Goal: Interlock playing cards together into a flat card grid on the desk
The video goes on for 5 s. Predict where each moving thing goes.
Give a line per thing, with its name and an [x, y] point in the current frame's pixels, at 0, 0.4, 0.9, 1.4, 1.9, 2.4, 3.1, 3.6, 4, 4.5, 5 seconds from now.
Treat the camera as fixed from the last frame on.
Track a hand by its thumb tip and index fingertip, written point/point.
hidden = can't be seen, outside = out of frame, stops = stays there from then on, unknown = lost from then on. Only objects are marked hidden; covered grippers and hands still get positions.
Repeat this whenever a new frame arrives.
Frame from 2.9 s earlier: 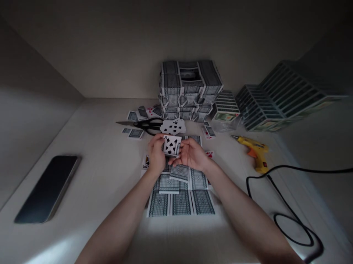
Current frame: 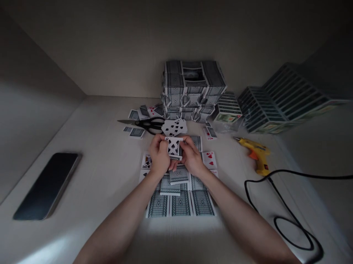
left hand: [166, 141]/[166, 146] [167, 142]/[169, 142] [169, 142]/[171, 142] [170, 142]/[171, 142] [169, 141]/[169, 143] [173, 135]/[169, 143] [174, 135]/[177, 137] [175, 135]/[178, 137] [174, 137]/[178, 137] [179, 137]/[179, 140] [175, 136]/[179, 140]

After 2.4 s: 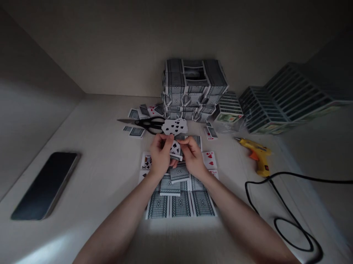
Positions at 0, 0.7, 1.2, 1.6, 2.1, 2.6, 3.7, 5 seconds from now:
left hand: [173, 136]/[169, 143] [175, 135]/[177, 137] [175, 135]/[178, 137] [174, 137]/[179, 138] [180, 137]/[180, 140] [175, 136]/[179, 140] [186, 147]/[183, 140] [180, 138]/[184, 138]

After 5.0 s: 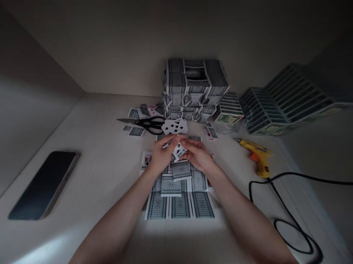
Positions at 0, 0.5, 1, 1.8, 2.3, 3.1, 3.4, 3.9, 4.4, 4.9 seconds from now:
folded interlocking playing cards: [179, 151] [177, 149] [176, 148] [175, 147] [172, 142] [175, 140] [180, 143] [177, 143] [196, 136] [181, 138]
left hand: [181, 138]/[184, 138] [178, 139]/[180, 137] [174, 138]/[177, 135] [175, 138]/[175, 136] [168, 133]/[169, 132] [168, 135]/[172, 128] [175, 137]/[178, 132] [163, 133]/[164, 130] [168, 132]/[166, 133] [183, 147]/[176, 152]
right hand: [181, 141]/[179, 143] [181, 143]/[178, 143] [179, 142]/[179, 145] [179, 142]/[179, 145] [176, 142]/[177, 143] [175, 143]/[178, 146] [180, 143]/[181, 146] [186, 138]/[178, 137] [208, 127]/[192, 130] [186, 136]/[183, 133]

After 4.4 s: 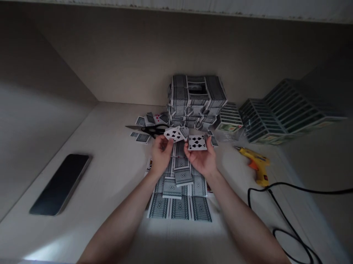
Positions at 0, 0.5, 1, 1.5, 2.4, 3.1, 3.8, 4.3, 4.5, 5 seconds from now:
folded interlocking playing cards: [197, 143] [184, 145] [184, 148] [183, 148] [184, 149] [188, 144] [188, 143] [181, 142] [183, 144] [184, 146]
left hand: [172, 139]/[170, 140] [185, 153]/[179, 158] [179, 158]/[177, 160] [179, 157]/[178, 159] [189, 160]/[188, 141] [184, 152]/[181, 146] [185, 151]/[183, 140] [179, 150]/[176, 132] [177, 151]/[181, 134] [176, 152]/[182, 136]
right hand: [208, 135]/[193, 138] [188, 143]/[186, 140] [188, 143]/[186, 139] [183, 147]/[182, 139] [186, 148]/[185, 142] [184, 152]/[189, 138] [181, 153]/[193, 132] [189, 143]/[188, 139] [188, 144]/[188, 141] [188, 146]/[188, 143]

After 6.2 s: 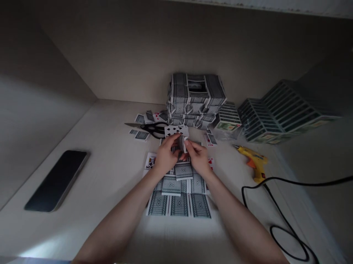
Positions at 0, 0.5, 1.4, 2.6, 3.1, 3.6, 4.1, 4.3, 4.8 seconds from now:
left hand: [176, 151]/[181, 135] [176, 151]/[183, 136] [174, 150]/[182, 138] [178, 144]/[180, 141] [178, 144]/[179, 142] [178, 143]/[177, 143] [182, 143]/[177, 140] [182, 145]/[178, 141] [178, 140]/[178, 146]
right hand: [185, 143]/[180, 145] [188, 143]/[183, 148] [187, 145]/[188, 142] [188, 144]/[192, 144] [187, 144]/[190, 144] [182, 145]/[183, 146] [185, 142]/[185, 147] [186, 143]/[184, 149] [184, 145]/[182, 147]

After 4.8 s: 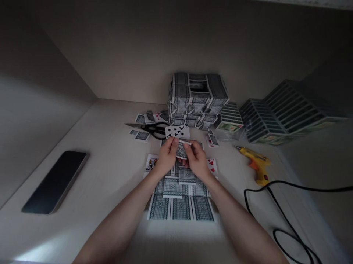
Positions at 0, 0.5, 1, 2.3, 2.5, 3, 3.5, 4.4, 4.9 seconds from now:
folded interlocking playing cards: [182, 150] [183, 149] [183, 149] [183, 149] [183, 150] [180, 158] stops
face-up spades playing card: [178, 132] [178, 132] [178, 132] [178, 132] [178, 132] [178, 132] [178, 132] [188, 137] [199, 131]
face-up black-suit playing card: hidden hidden hidden hidden hidden hidden hidden [175, 130] [184, 136]
left hand: [179, 141]/[179, 147] [180, 143]/[180, 148] [178, 139]/[178, 149] [182, 141]/[180, 157] [182, 142]/[181, 158] [160, 137]/[162, 135] [172, 142]/[172, 130] [177, 145]/[181, 138] [176, 143]/[178, 136]
right hand: [185, 145]/[183, 148] [185, 144]/[184, 149] [187, 144]/[185, 153] [190, 142]/[187, 158] [189, 142]/[187, 153] [194, 144]/[190, 143] [191, 145]/[187, 144] [196, 142]/[195, 147] [208, 139]/[204, 145]

